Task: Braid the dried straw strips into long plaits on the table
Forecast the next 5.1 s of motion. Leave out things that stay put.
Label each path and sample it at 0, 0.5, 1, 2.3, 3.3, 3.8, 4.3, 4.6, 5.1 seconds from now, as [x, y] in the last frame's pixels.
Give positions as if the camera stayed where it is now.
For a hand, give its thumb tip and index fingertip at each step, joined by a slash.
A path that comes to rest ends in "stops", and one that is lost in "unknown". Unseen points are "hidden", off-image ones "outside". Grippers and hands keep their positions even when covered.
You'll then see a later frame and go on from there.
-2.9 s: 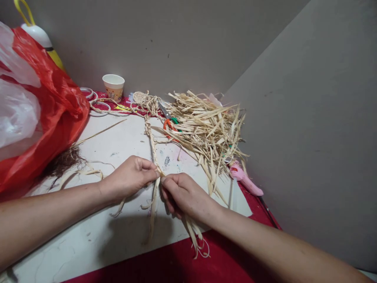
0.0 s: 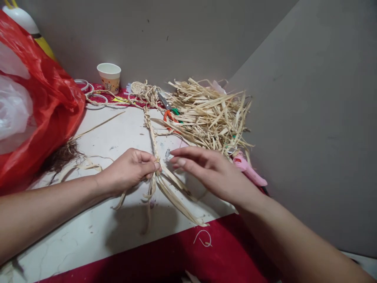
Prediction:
left hand: [163, 167]/[153, 177] [164, 168]/[158, 177] [162, 175]/[160, 185] [139, 146]/[130, 137] [160, 171]/[156, 180] [158, 164]/[154, 175] [156, 168]/[150, 177] [155, 169]/[154, 182] [159, 171]/[149, 183]
right hand: [178, 161]/[171, 157] [157, 171]/[172, 181] [157, 165]/[164, 179] [158, 167]/[163, 175] [159, 166]/[164, 175] [156, 167]/[158, 179] [156, 171]/[166, 185] [157, 175]/[157, 186] [155, 178]/[161, 196]

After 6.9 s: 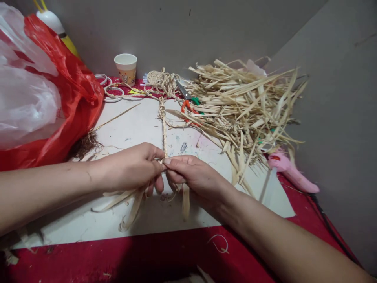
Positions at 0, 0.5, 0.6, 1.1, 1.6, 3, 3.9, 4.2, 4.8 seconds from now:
left hand: [170, 173]/[172, 181] [173, 188]/[173, 183] [164, 181]/[162, 182] [165, 166]/[162, 174] [163, 162]/[162, 174] [170, 172]/[169, 178] [166, 166]/[165, 176] [158, 167]/[160, 178] [156, 176]/[153, 181]
right hand: [162, 160]/[178, 180] [160, 168]/[161, 179] [161, 167]/[164, 178] [161, 165]/[163, 178] [164, 165]/[167, 180] [163, 184]/[165, 194] [162, 163]/[175, 180] [164, 169]/[171, 182] [162, 164]/[178, 182]

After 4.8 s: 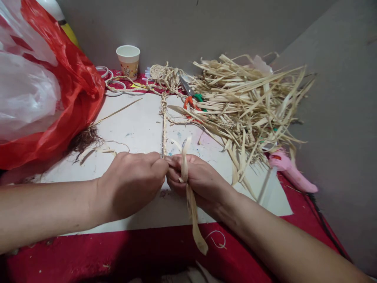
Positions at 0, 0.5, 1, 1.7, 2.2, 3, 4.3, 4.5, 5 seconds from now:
left hand: [157, 171]/[154, 176] [145, 225]/[156, 210] [168, 166]/[168, 174] [168, 164]/[164, 173] [167, 167]/[160, 174] [167, 167]/[162, 176] [158, 165]/[156, 179] [153, 169]/[144, 179] [150, 190]/[153, 186]
right hand: [163, 159]/[180, 177] [165, 158]/[166, 173] [164, 163]/[168, 175] [165, 164]/[170, 178] [171, 167]/[184, 178] [163, 188]/[168, 196] [161, 166]/[174, 180] [163, 168]/[165, 183] [159, 164]/[168, 182]

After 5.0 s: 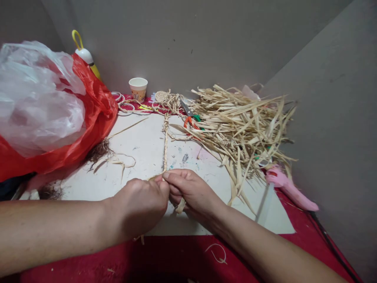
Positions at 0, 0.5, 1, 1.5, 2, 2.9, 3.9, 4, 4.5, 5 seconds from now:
braided straw plait: [166, 149] [164, 150] [165, 152] [170, 151] [169, 158] [165, 156] [168, 154] [168, 152] stops
thin dried straw strip: hidden hidden hidden hidden hidden hidden [281, 115] [289, 101] [296, 95] [354, 14]
left hand: [155, 196]/[157, 195] [160, 175]/[166, 166] [166, 179]/[167, 191] [173, 180]/[167, 190] [170, 181]/[157, 187] [168, 182]/[156, 189] [171, 179]/[160, 187] stops
right hand: [163, 174]/[171, 190] [163, 174]/[164, 187] [163, 179]/[166, 191] [171, 182]/[171, 194] [178, 188]/[186, 196] [305, 93]/[307, 90] [288, 94]/[288, 91] [295, 83]/[291, 84] [326, 51]/[328, 49] outside

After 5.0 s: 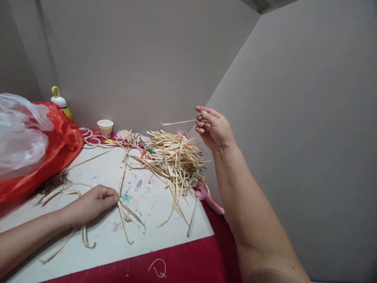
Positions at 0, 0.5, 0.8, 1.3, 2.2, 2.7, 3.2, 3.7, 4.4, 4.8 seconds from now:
thin dried straw strip: [180, 122] [147, 179] [147, 179] [147, 179] hidden hidden hidden hidden hidden hidden
long dried straw strip: hidden hidden hidden hidden hidden hidden hidden [157, 169] [159, 186] [161, 175]
right hand: [200, 112]/[199, 109] [171, 151]/[170, 148] [159, 169]/[166, 177] [161, 168]/[164, 173] unknown

